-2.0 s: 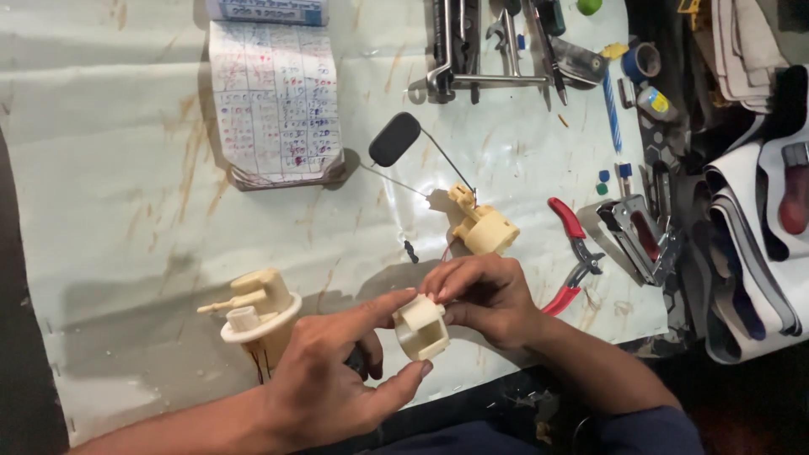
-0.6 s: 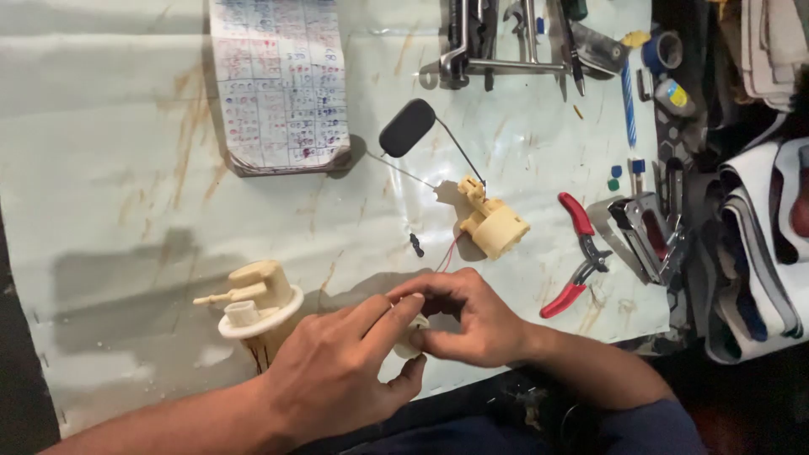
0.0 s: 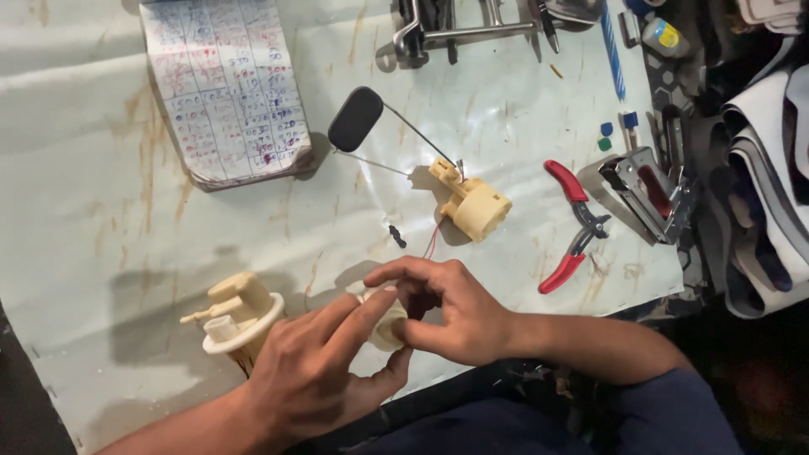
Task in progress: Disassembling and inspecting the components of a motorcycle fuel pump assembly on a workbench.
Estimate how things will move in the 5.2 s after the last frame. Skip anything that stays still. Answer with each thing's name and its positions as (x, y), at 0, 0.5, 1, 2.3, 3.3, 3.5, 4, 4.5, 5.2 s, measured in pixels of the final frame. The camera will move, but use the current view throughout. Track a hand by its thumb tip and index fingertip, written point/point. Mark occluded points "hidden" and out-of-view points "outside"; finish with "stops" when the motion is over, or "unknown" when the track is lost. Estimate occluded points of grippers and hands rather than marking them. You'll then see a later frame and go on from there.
small white plastic pump holder: (388, 324) (349, 307) (353, 297) (374, 307) (387, 295) (384, 284) (353, 291) (348, 287) (347, 283)
metal cylindrical fuel pump motor: hidden (286, 343) (288, 333) hidden hidden (260, 362) (265, 317) (299, 310) (316, 301)
left hand: (397, 350)/(392, 289) (358, 341)/(345, 265) (334, 333)/(352, 256) (374, 352)/(364, 277) (352, 371)/(337, 272) (278, 349)/(292, 267) (239, 308)/(207, 273) (274, 297)/(269, 254) (290, 294)/(288, 253)
right hand: (400, 320)/(373, 286) (403, 313)/(385, 293) (399, 316)/(392, 299) (402, 298)/(377, 275) (391, 284)/(375, 269) (389, 278)/(373, 265) (363, 286)/(347, 273) (358, 287)/(344, 271) (361, 286)/(350, 267)

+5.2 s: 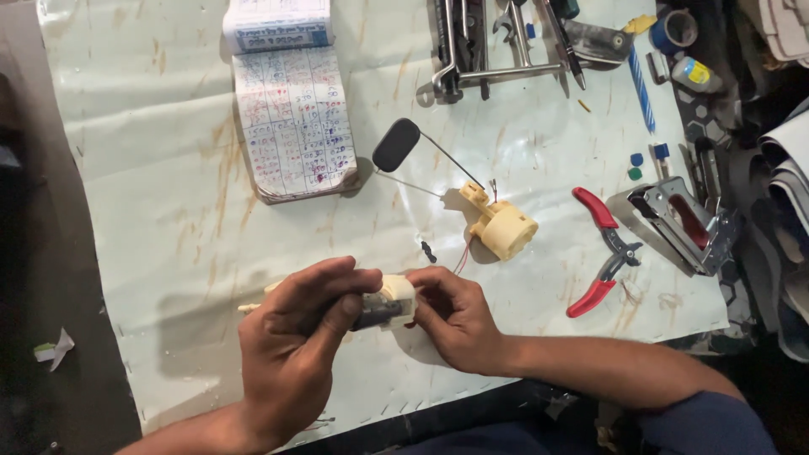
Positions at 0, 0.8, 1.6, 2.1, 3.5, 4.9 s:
small white plastic pump holder: (398, 300) (399, 288) (406, 315) (413, 310) (425, 306) (442, 339)
metal cylindrical fuel pump motor: (372, 310) (375, 299) (375, 320) (386, 303) (395, 295) (416, 362)
left hand: (351, 301)/(351, 265) (389, 319)/(368, 236) (393, 346)/(363, 283) (395, 331)/(384, 266) (385, 311)/(386, 254) (426, 385)/(391, 336)
right hand: (411, 303)/(402, 285) (421, 292)/(415, 273) (425, 314)/(397, 279) (436, 301)/(395, 289) (449, 311)/(430, 275) (457, 394)/(427, 293)

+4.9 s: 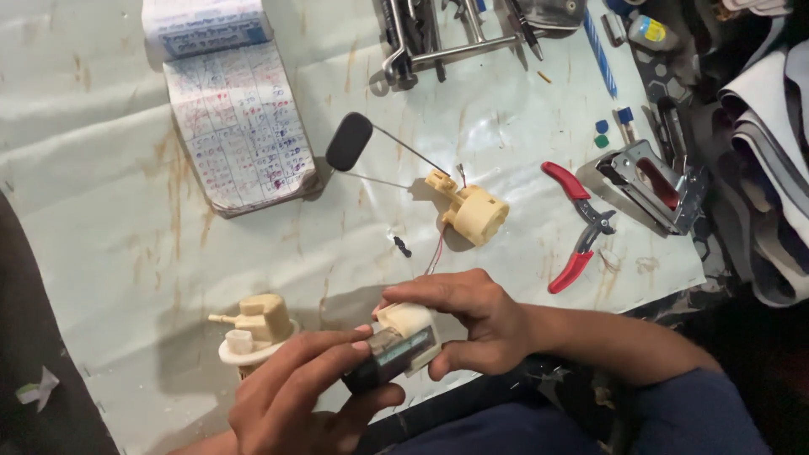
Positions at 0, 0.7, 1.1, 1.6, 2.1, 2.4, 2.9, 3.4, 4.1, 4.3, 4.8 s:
small white plastic pump holder: (411, 332) (413, 355) (417, 330) (404, 342) (396, 335) (369, 312) (380, 347) (392, 345) hidden hidden hidden
metal cylindrical fuel pump motor: (387, 360) (395, 379) (381, 334) (376, 317) (371, 314) (341, 291) (355, 326) (390, 327) (405, 326) (399, 325) (374, 303)
left hand: (398, 382)/(354, 338) (409, 399)/(366, 360) (391, 362)/(372, 312) (386, 322)/(395, 307) (390, 317)/(394, 304) (361, 312)/(366, 272) (391, 361)/(330, 271) (398, 346)/(364, 297) (421, 357)/(403, 297) (411, 345)/(396, 293) (393, 315)/(374, 270)
right hand: (434, 385)/(392, 287) (438, 399)/(390, 314) (409, 385)/(399, 297) (376, 358)/(382, 297) (373, 345)/(382, 293) (384, 379)/(377, 277) (386, 355)/(370, 299) (377, 334)/(376, 291) (401, 332)/(423, 313) (401, 334)/(420, 308) (480, 190)/(499, 141)

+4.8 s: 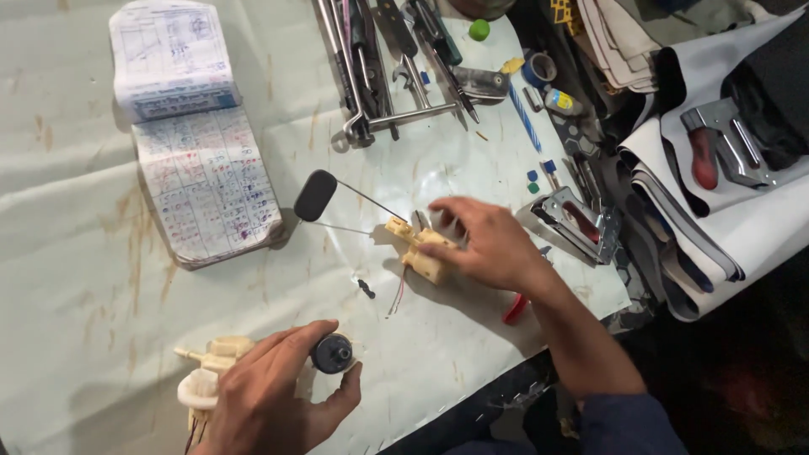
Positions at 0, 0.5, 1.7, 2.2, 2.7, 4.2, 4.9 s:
small white plastic pump holder: hidden hidden (320, 396) (319, 411) (324, 417) (322, 399) hidden
metal cylindrical fuel pump motor: (331, 355) (335, 350) (339, 369) (343, 383) (345, 388) (339, 371) (346, 352)
yellow plastic pump housing with float arm: (429, 257) (431, 290) (388, 294) (393, 290) (396, 281) (403, 278) (382, 294)
left hand: (350, 366)/(330, 322) (350, 363)/(330, 323) (349, 403)/(332, 338) (360, 416)/(334, 374) (363, 423)/(330, 399) (354, 397)/(325, 366) (351, 384)/(326, 342)
right hand: (421, 242)/(433, 200) (428, 297)/(416, 258) (435, 253)/(366, 268) (434, 266)/(367, 261) (440, 253)/(370, 269) (443, 259)/(410, 246) (413, 252)/(365, 275)

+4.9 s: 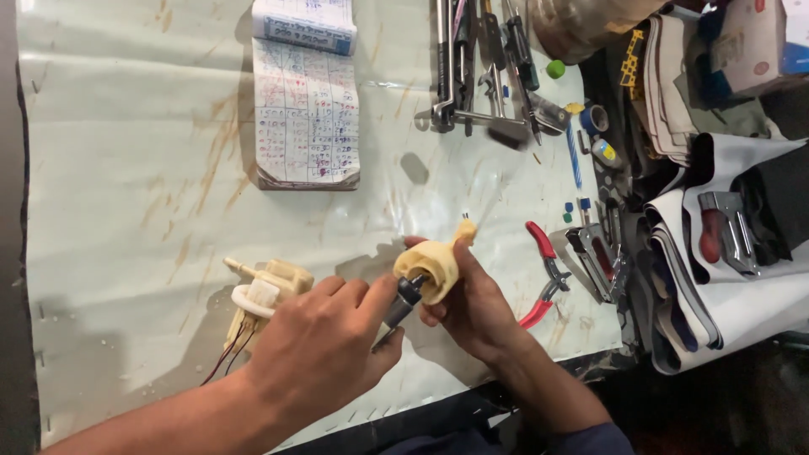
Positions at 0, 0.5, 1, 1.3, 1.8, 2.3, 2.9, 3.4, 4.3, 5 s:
small white plastic pump holder: hidden hidden hidden hidden (392, 343) (392, 345) (378, 349) (381, 349) (381, 336) (363, 308)
metal cylindrical fuel pump motor: (398, 307) (407, 308) (405, 304) (405, 309) (409, 315) (416, 330) (413, 332) (409, 322) (406, 322) (388, 304)
yellow plastic pump housing with float arm: (429, 269) (431, 269) (430, 280) (431, 282) (458, 262) (471, 265) (468, 291) (437, 297) (427, 304) (422, 285)
left hand: (395, 338)/(382, 293) (395, 344)/(389, 295) (387, 336)/(385, 302) (383, 336)/(383, 302) (407, 349)/(388, 304) (420, 359)/(405, 328) (412, 373)/(407, 322) (384, 350)/(395, 293) (393, 349)/(402, 300) (394, 328)/(390, 285)
right hand: (468, 239)/(410, 250) (467, 252)/(435, 254) (471, 259)/(433, 255) (472, 265)/(436, 254) (489, 235)/(445, 231) (493, 247)/(458, 232) (517, 290)/(454, 243) (482, 284)/(450, 276) (465, 274)/(440, 294) (448, 303)/(429, 272)

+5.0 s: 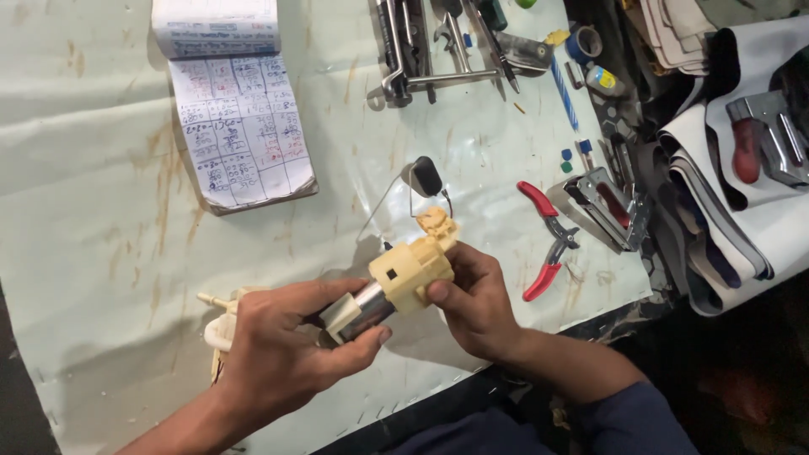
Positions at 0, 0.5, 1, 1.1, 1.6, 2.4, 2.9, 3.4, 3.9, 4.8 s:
small white plastic pump holder: (340, 317) (353, 329) (349, 341) (352, 344) (346, 351) (332, 356) (373, 370) (357, 368) (359, 356) (358, 396)
metal cylindrical fuel pump motor: (367, 308) (367, 327) (361, 343) (366, 348) (364, 357) (359, 354) (403, 346) (385, 351) (384, 341) (371, 383)
yellow plastic pump housing with float arm: (411, 273) (416, 323) (420, 354) (425, 357) (417, 367) (421, 343) (432, 300) (433, 309) (431, 296) (396, 332)
left hand: (375, 332)/(367, 286) (370, 353)/(387, 301) (376, 383)/(386, 326) (376, 383)/(383, 328) (372, 392)/(382, 338) (377, 382)/(378, 327) (404, 370)/(385, 320) (398, 381)/(382, 329) (404, 372)/(373, 314) (423, 408)/(370, 305)
right hand: (438, 289)/(418, 255) (445, 373)/(455, 305) (429, 401)/(498, 329) (450, 402)/(521, 328) (463, 399)/(440, 319) (436, 375)/(472, 328) (470, 313)/(426, 251) (473, 339)/(419, 275) (468, 325)/(423, 248) (439, 356)/(391, 273)

